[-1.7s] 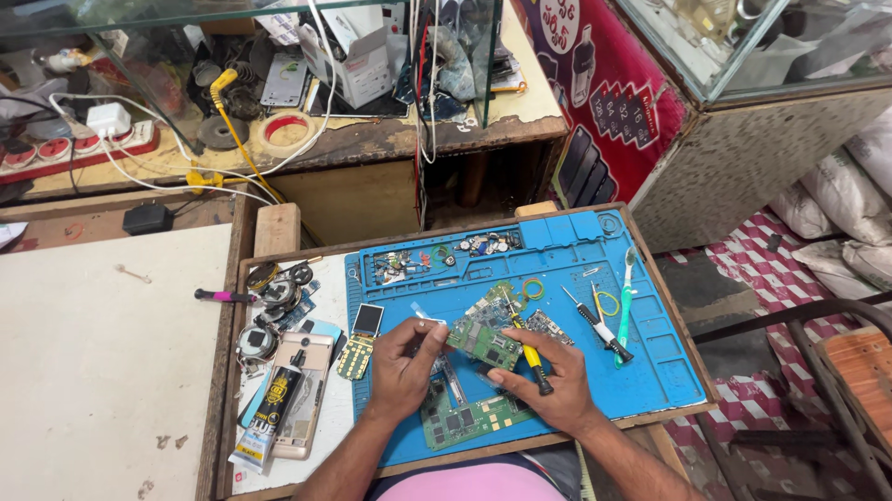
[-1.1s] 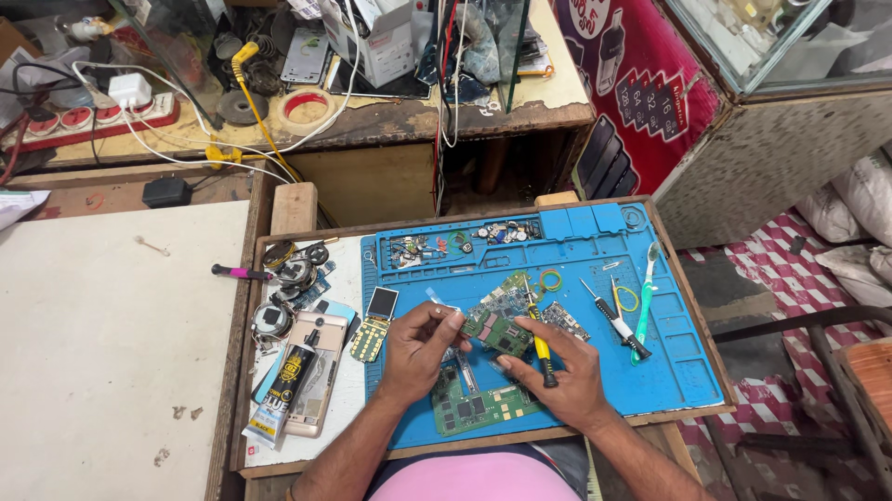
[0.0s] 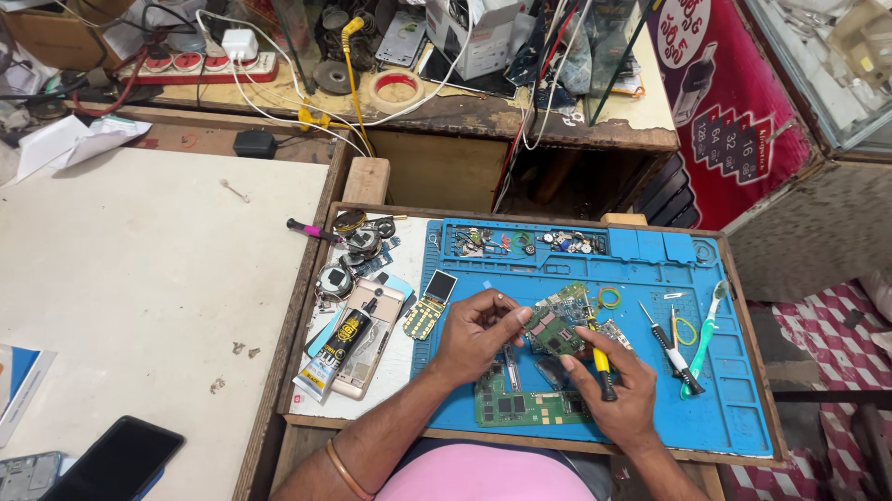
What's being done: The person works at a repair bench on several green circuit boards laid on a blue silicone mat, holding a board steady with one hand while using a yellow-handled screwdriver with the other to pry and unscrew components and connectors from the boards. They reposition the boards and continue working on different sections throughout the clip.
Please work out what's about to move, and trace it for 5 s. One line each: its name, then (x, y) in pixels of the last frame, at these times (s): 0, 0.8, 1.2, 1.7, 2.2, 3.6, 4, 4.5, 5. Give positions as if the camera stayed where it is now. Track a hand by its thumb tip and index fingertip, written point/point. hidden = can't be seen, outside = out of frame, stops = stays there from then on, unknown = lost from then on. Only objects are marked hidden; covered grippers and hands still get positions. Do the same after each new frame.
small green circuit board: (555, 334) (554, 338) (554, 337) (554, 356) (554, 353) (552, 370) (553, 363) (547, 355) (527, 312)
left hand: (523, 315)/(523, 320) (530, 334)/(531, 326) (542, 356)/(550, 314) (546, 382)/(556, 338) (547, 380)/(555, 337) (556, 387)/(559, 357) (555, 385)/(559, 349) (550, 379)/(553, 332) (531, 337)/(523, 297)
right hand: (567, 363)/(581, 331) (574, 367)/(578, 351) (584, 358)/(582, 340) (584, 358)/(580, 342) (580, 359)/(584, 339) (583, 354)/(585, 340) (580, 356)/(584, 342) (588, 356)/(585, 342) (597, 371)/(592, 338)

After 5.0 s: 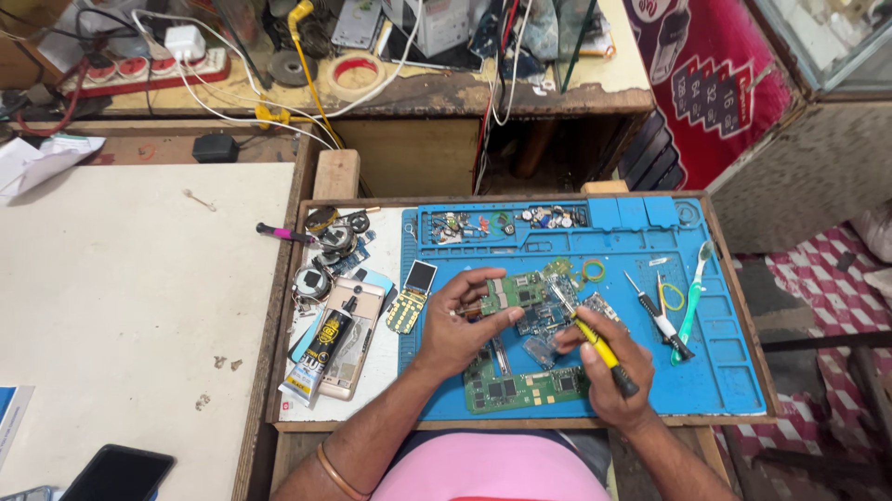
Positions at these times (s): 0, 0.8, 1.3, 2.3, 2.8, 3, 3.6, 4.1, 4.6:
left hand: (517, 317)/(506, 277) (521, 321)/(512, 283) (521, 324)/(514, 286) (520, 321)/(510, 283) (520, 322)/(511, 284) (519, 321)/(510, 284) (520, 323)/(512, 285) stops
right hand: (586, 344)/(579, 311) (605, 333)/(582, 311) (603, 338)/(577, 314) (594, 335)/(575, 309) (582, 347)/(563, 322) (583, 346)/(568, 318) (575, 346)/(562, 318) stops

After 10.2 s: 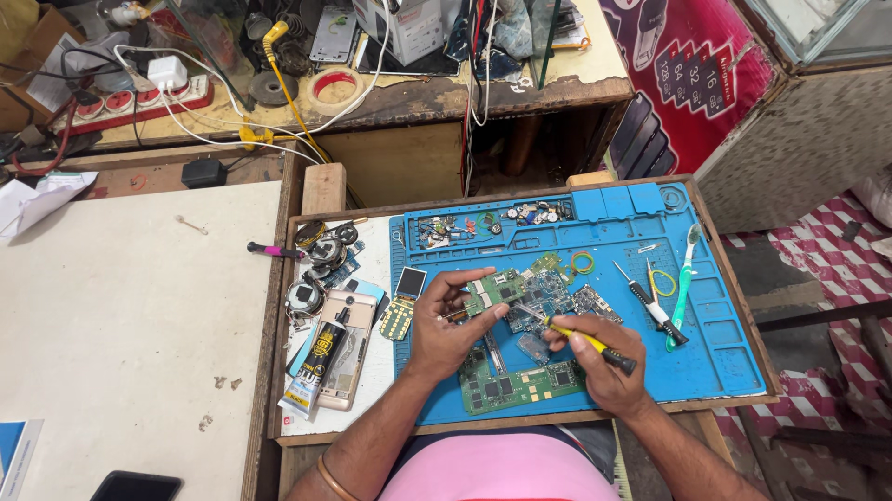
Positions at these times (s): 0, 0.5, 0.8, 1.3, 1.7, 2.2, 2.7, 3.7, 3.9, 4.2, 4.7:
small green circuit board: (493, 291) (515, 312) (522, 320) (525, 325) (531, 322) (532, 322) (532, 323) (527, 326) (527, 326) (534, 319) (536, 312)
left hand: (501, 312)/(485, 279) (513, 330)/(509, 290) (517, 341)/(516, 298) (517, 347)/(521, 303) (515, 340)/(518, 297) (511, 338)/(513, 295) (511, 343)/(513, 300) (515, 347)/(514, 306) (514, 346)/(514, 305) (512, 336)/(514, 296) (505, 326)/(506, 300)
right hand: (576, 335)/(559, 318) (580, 325)/(563, 308) (554, 345)/(558, 303) (538, 357)/(541, 311) (543, 352)/(549, 310) (544, 352)/(548, 310) (547, 353)/(557, 310) (544, 353)/(549, 310) (543, 353)/(547, 313) (549, 346)/(555, 308) (550, 344)/(558, 306)

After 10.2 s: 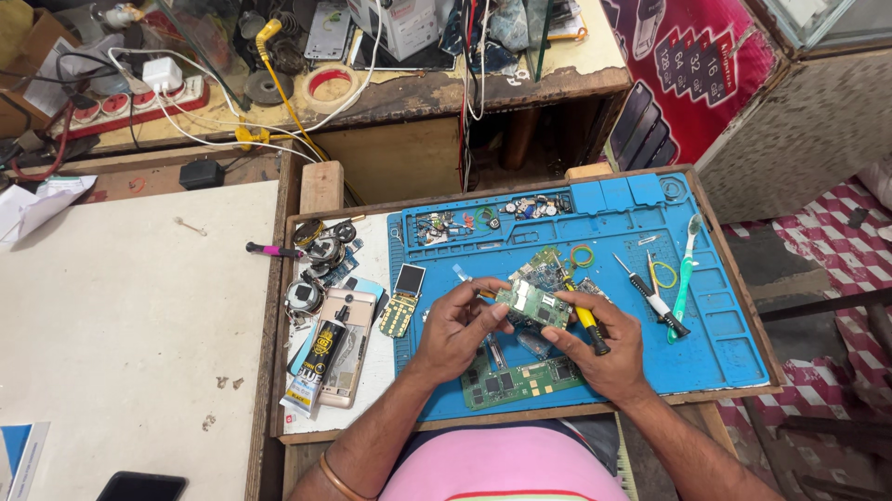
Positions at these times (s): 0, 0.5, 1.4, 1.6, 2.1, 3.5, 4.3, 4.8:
small green circuit board: (534, 305) (537, 305) (538, 314) (538, 314) (534, 320) stops
yellow-handled screwdriver: (584, 315) (589, 317) (581, 328) (581, 328) (579, 339) stops
left hand: (502, 310)/(509, 290) (503, 311)/(513, 286) (500, 309)/(506, 305) (499, 308)/(507, 303) (505, 316)/(510, 294) (507, 327)/(521, 300) stops
right hand: (547, 335)/(560, 298) (550, 335)/(562, 299) (555, 327)/(549, 323) (553, 326)/(550, 321) (555, 342)/(555, 319) (539, 352)/(548, 311) stops

